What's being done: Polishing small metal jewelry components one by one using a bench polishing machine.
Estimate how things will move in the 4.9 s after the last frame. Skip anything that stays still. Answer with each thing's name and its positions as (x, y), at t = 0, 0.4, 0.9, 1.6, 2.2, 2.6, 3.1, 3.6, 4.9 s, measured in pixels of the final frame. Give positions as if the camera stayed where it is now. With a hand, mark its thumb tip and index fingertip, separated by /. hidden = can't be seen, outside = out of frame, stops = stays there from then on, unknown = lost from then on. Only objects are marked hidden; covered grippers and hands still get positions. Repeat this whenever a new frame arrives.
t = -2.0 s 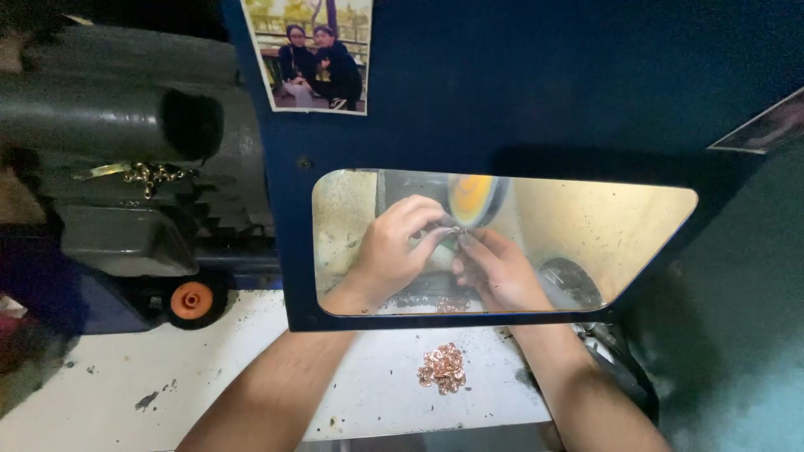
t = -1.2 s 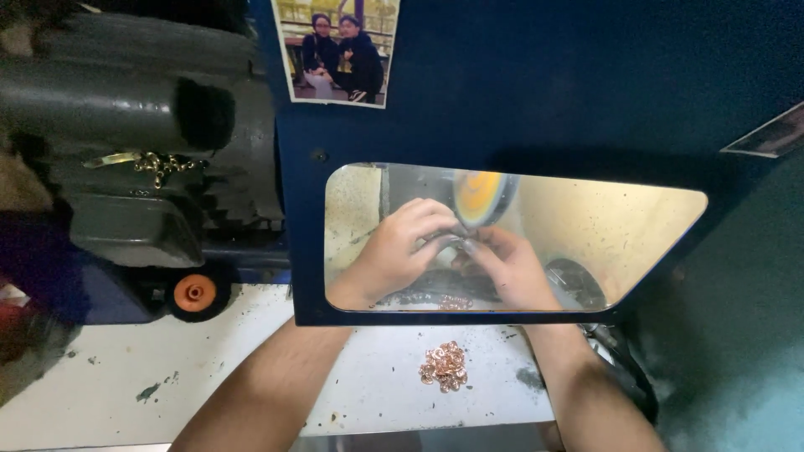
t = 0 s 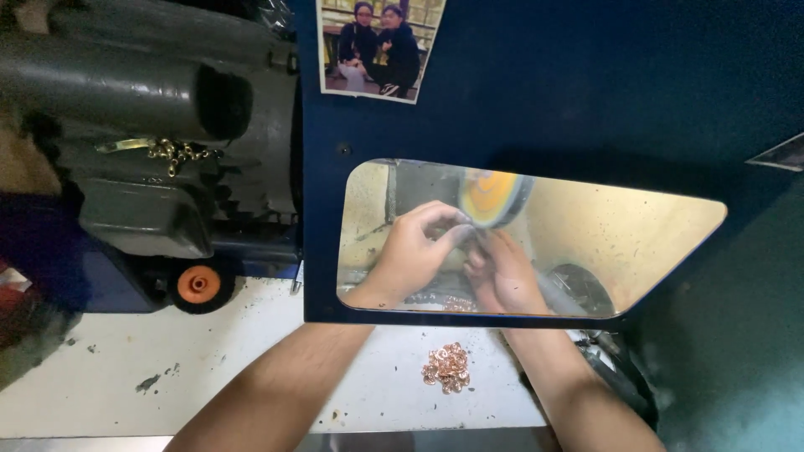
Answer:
left hand: (470, 228)/(473, 218) (471, 228)/(475, 219) (474, 237)/(481, 233) (470, 236)/(475, 233) (466, 228)/(473, 218) (467, 226)/(473, 219) (467, 229)/(472, 224) (456, 240)/(461, 244) (474, 250)/(469, 254)
right hand: (472, 232)/(484, 243) (476, 230)/(489, 244) (481, 245)/(486, 242) (462, 243)/(461, 238) (476, 231)/(470, 224) (472, 225)/(473, 223) (475, 235)/(474, 240) (481, 286)/(469, 283) (489, 383)/(485, 375)

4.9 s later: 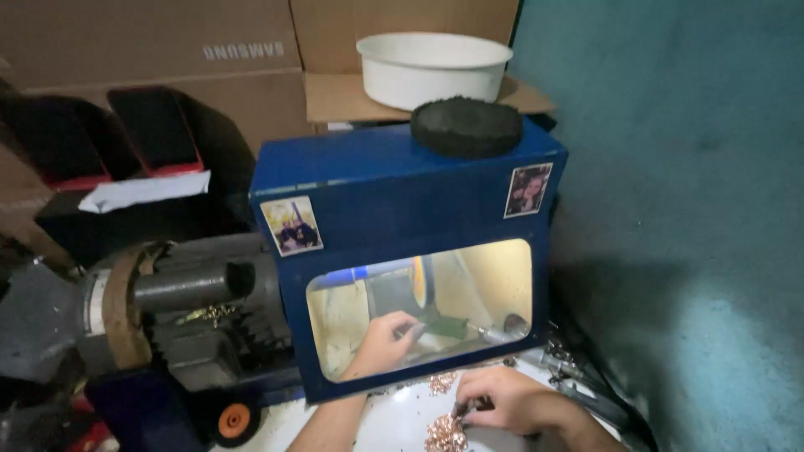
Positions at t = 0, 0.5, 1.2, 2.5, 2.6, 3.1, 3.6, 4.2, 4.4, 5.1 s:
small shiny metal jewelry link: hidden hidden hidden (441, 333) (440, 333) (434, 334) (415, 322) (396, 310) (394, 308) (400, 311)
green polishing compound bar: (446, 326) (446, 326) (446, 326) hidden hidden hidden (436, 327) (448, 301) (432, 322) (425, 325)
left hand: (424, 326)/(426, 332) (422, 325)/(424, 331) (427, 322)/(427, 331) (433, 338)/(437, 331) (430, 340)/(432, 333) (423, 339)/(430, 326) (407, 328)/(409, 317) (393, 311)/(394, 300) stops
right hand: (461, 424)/(457, 418) (458, 386)/(449, 392) (470, 404)/(464, 406) (449, 341)/(444, 334) (451, 341)/(448, 329) (441, 340)/(447, 297) (433, 335)/(428, 308) (438, 306)/(447, 285) (423, 329)/(435, 307) (425, 335)/(429, 312)

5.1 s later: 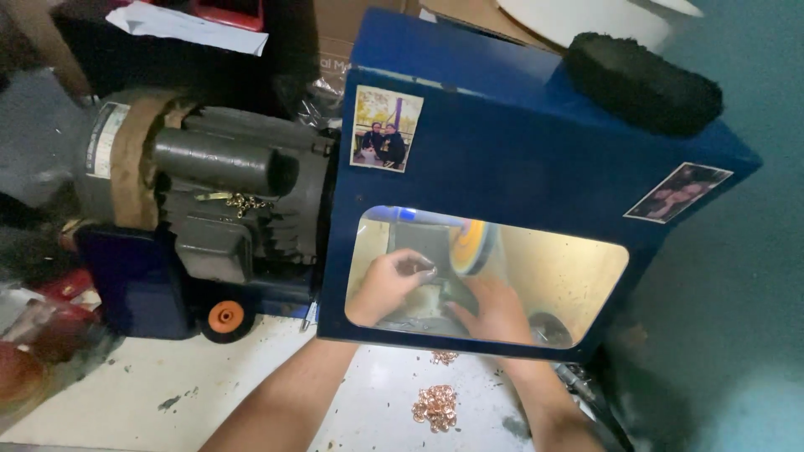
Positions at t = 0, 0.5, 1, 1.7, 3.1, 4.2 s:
small shiny metal jewelry link: (433, 270) (449, 281) (456, 283) stops
green polishing compound bar: (459, 295) (442, 306) (442, 306) hidden hidden hidden
left hand: (431, 272)/(433, 259) (445, 284)/(446, 271) (450, 285)/(451, 271) (444, 280)/(448, 273) (450, 277)/(454, 269) (451, 285)/(456, 272)
right hand: (449, 304)/(460, 281) (452, 293)/(455, 279) (454, 286)/(459, 277) (452, 281)/(450, 281) (455, 272)/(458, 274) (461, 281)/(454, 280)

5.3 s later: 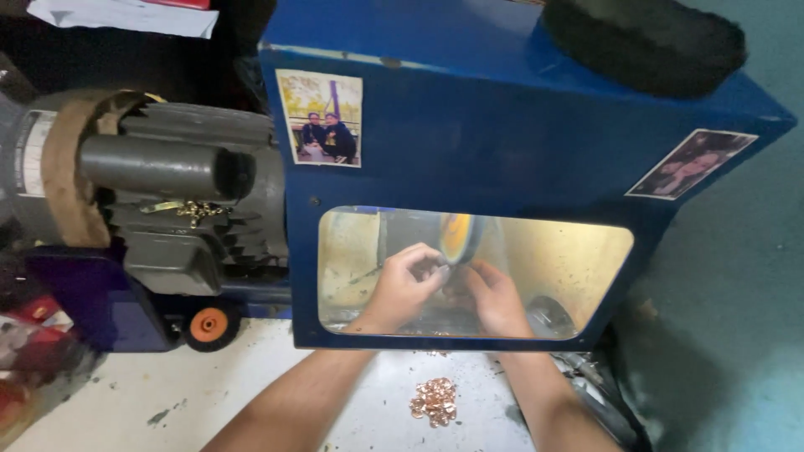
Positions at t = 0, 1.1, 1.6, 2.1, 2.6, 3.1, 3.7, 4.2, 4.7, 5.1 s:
right hand: (458, 268)/(455, 262) (448, 268)/(444, 265) (453, 279)/(459, 265) (449, 267)/(446, 271) (442, 276)/(450, 272) (438, 275)/(441, 270) (441, 276)/(449, 265) (448, 273)/(452, 263) (452, 270)/(455, 258) (456, 272)/(460, 255)

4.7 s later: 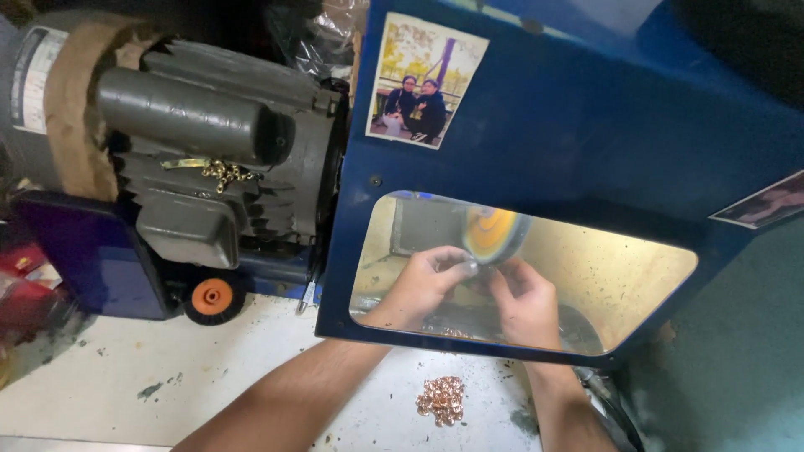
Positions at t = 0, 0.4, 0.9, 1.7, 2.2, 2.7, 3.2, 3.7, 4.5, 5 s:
left hand: (474, 266)/(478, 258) (474, 266)/(478, 259) (478, 267)/(482, 262) (482, 268)/(484, 262) (480, 267)/(482, 262) (474, 283)/(484, 274) (469, 275)/(479, 256) (471, 273)/(476, 260) (471, 263)/(473, 255) (466, 262)/(468, 258)
right hand: (483, 268)/(485, 256) (485, 270)/(489, 253) (487, 271)/(487, 256) (486, 271)/(485, 260) (486, 269)/(484, 260) (489, 279)/(484, 267) (478, 286)/(470, 276) (470, 284)/(465, 274) (479, 270)/(472, 273) (476, 262)/(474, 270)

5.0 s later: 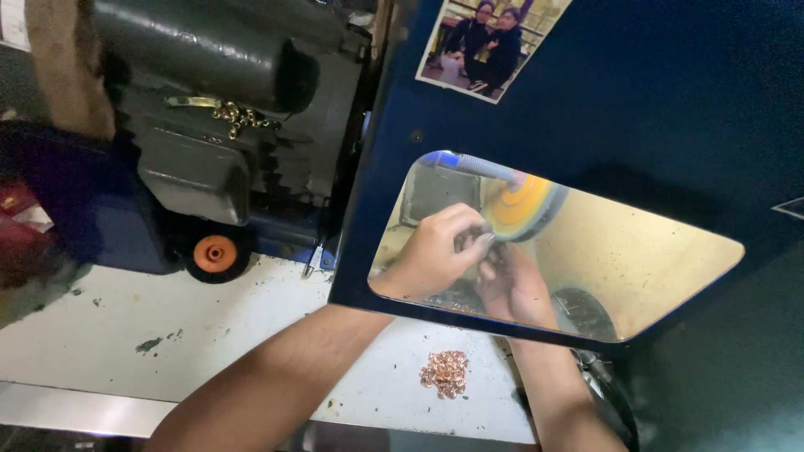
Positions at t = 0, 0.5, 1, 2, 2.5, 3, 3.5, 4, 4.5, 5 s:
right hand: (494, 239)/(492, 246) (492, 240)/(490, 241) (491, 245)/(488, 250) (499, 256)/(486, 258) (486, 259)/(481, 252) (497, 240)/(486, 236) (493, 246)/(499, 252) (497, 244)/(498, 251) (499, 242)/(507, 253) (483, 257)/(492, 251)

